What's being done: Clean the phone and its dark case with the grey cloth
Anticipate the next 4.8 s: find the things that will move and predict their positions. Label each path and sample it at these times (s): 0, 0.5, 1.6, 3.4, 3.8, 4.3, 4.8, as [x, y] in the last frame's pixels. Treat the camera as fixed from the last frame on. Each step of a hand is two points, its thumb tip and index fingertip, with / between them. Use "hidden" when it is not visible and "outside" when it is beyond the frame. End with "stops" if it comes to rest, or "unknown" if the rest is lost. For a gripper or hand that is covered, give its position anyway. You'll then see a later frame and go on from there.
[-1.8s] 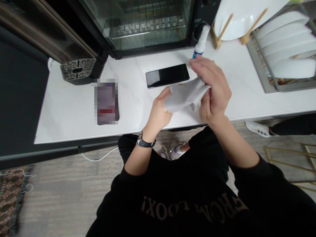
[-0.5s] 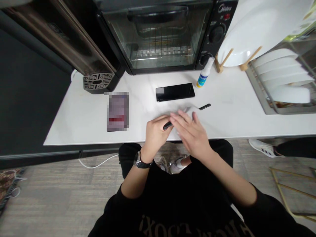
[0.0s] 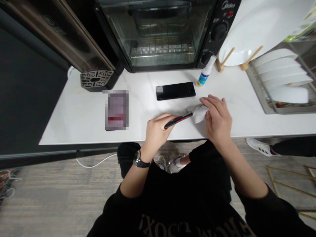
grey cloth: [200, 113] [176, 121] [188, 113] [171, 123] [193, 113] [191, 112] [169, 120]
left hand: [178, 121]/[182, 120] [175, 122]/[173, 128] [177, 121]/[176, 122] [175, 123]/[174, 125] [178, 119]/[177, 123] [178, 120]/[177, 123] [173, 121]/[169, 129]
right hand: [204, 113]/[198, 100] [184, 126]/[177, 111] [191, 120]/[187, 101] [169, 140]/[169, 117] [184, 125]/[193, 100] [190, 122]/[196, 98] [167, 140]/[167, 117]

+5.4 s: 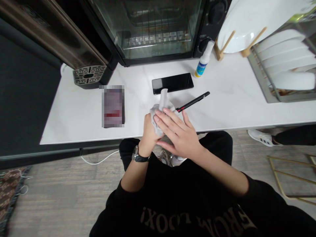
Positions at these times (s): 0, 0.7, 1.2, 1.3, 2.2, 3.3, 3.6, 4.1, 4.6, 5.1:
grey cloth: [163, 112] [166, 112] [186, 107] [169, 120] [164, 111] [185, 105] [162, 110] [173, 111] [192, 103] [175, 111]
left hand: [173, 115]/[167, 122] [173, 115]/[165, 123] [175, 113]/[176, 114] [173, 115]/[169, 122] [172, 117]/[165, 124] [175, 113]/[175, 116] [172, 119]/[168, 121] [173, 115]/[168, 121] [177, 113]/[177, 113] [170, 115]/[168, 119]
right hand: [159, 140]/[156, 115] [159, 136]/[159, 110] [178, 119]/[185, 93] [162, 134]/[164, 108] [155, 141]/[153, 115] [177, 120]/[185, 92] [152, 146]/[150, 117] [160, 133]/[167, 106] [195, 113]/[193, 91] [151, 124]/[151, 109]

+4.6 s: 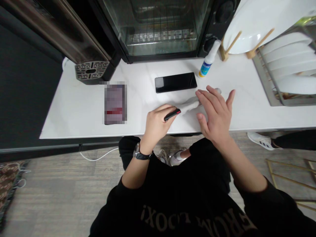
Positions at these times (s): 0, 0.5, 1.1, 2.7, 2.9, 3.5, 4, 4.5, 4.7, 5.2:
grey cloth: [195, 103] [177, 111] [198, 97] [180, 104] [173, 112] [173, 111] [202, 98] [165, 114] [175, 109] [168, 113]
left hand: [180, 112]/[180, 113] [172, 114]/[169, 119] [178, 112]/[179, 113] unknown
right hand: [198, 114]/[197, 91] [153, 123]/[154, 108] [183, 98]/[177, 99] [162, 113]/[156, 104] [160, 116]/[158, 104] [150, 123]/[146, 110] [186, 96]/[181, 87] [155, 108]/[153, 98] [169, 95]/[169, 96] [152, 112]/[153, 111]

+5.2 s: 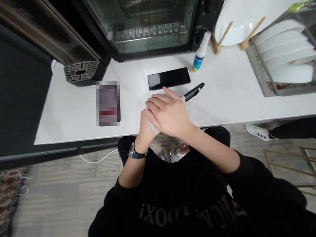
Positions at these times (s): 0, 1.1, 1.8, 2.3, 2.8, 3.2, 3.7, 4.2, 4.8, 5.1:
dark phone case: [181, 99] [173, 87] [168, 117] [167, 96] [167, 98] [167, 99] [166, 98] [174, 101] [168, 100] [167, 99]
grey cloth: [162, 111] [175, 108] [179, 97] [185, 94] [192, 92] [193, 92] [190, 91] [198, 90] [194, 91] [191, 92]
left hand: [164, 110]/[161, 117] [176, 81]/[169, 84] [177, 109]/[175, 106] [155, 98]/[156, 88] [156, 102]/[158, 91] [157, 103]/[159, 94] [155, 104]/[158, 94] [163, 107]/[166, 95] [157, 106]/[160, 95] [157, 104]/[158, 94]
right hand: [145, 111]/[147, 109] [174, 102]/[174, 104] [179, 96]/[177, 99] [188, 89]/[186, 90] [193, 93]/[187, 95] [192, 93]/[186, 93] [192, 91]/[191, 96] [198, 86]/[199, 98] [193, 87]/[202, 101] [192, 89]/[193, 99]

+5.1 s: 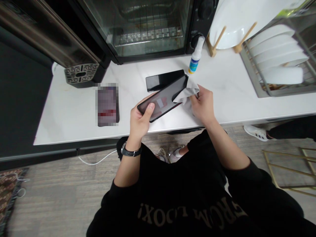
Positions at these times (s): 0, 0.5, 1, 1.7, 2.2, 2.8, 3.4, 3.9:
dark phone case: [164, 99] [168, 104] [165, 102] [165, 105] [166, 105] [167, 106] [162, 101] [163, 103]
left hand: [154, 105]/[155, 95] [157, 106]/[160, 96] [155, 105]/[156, 96] [154, 106]/[156, 97] [155, 107]/[157, 99] [160, 107]/[161, 100] [153, 105]/[153, 97] [155, 105]/[155, 98]
right hand: [188, 90]/[190, 99] [190, 87]/[195, 101] [191, 90]/[194, 100] [190, 91]/[191, 100] [191, 89]/[196, 104] [192, 96]/[179, 87] [187, 93]/[183, 94] [189, 93]/[184, 93]

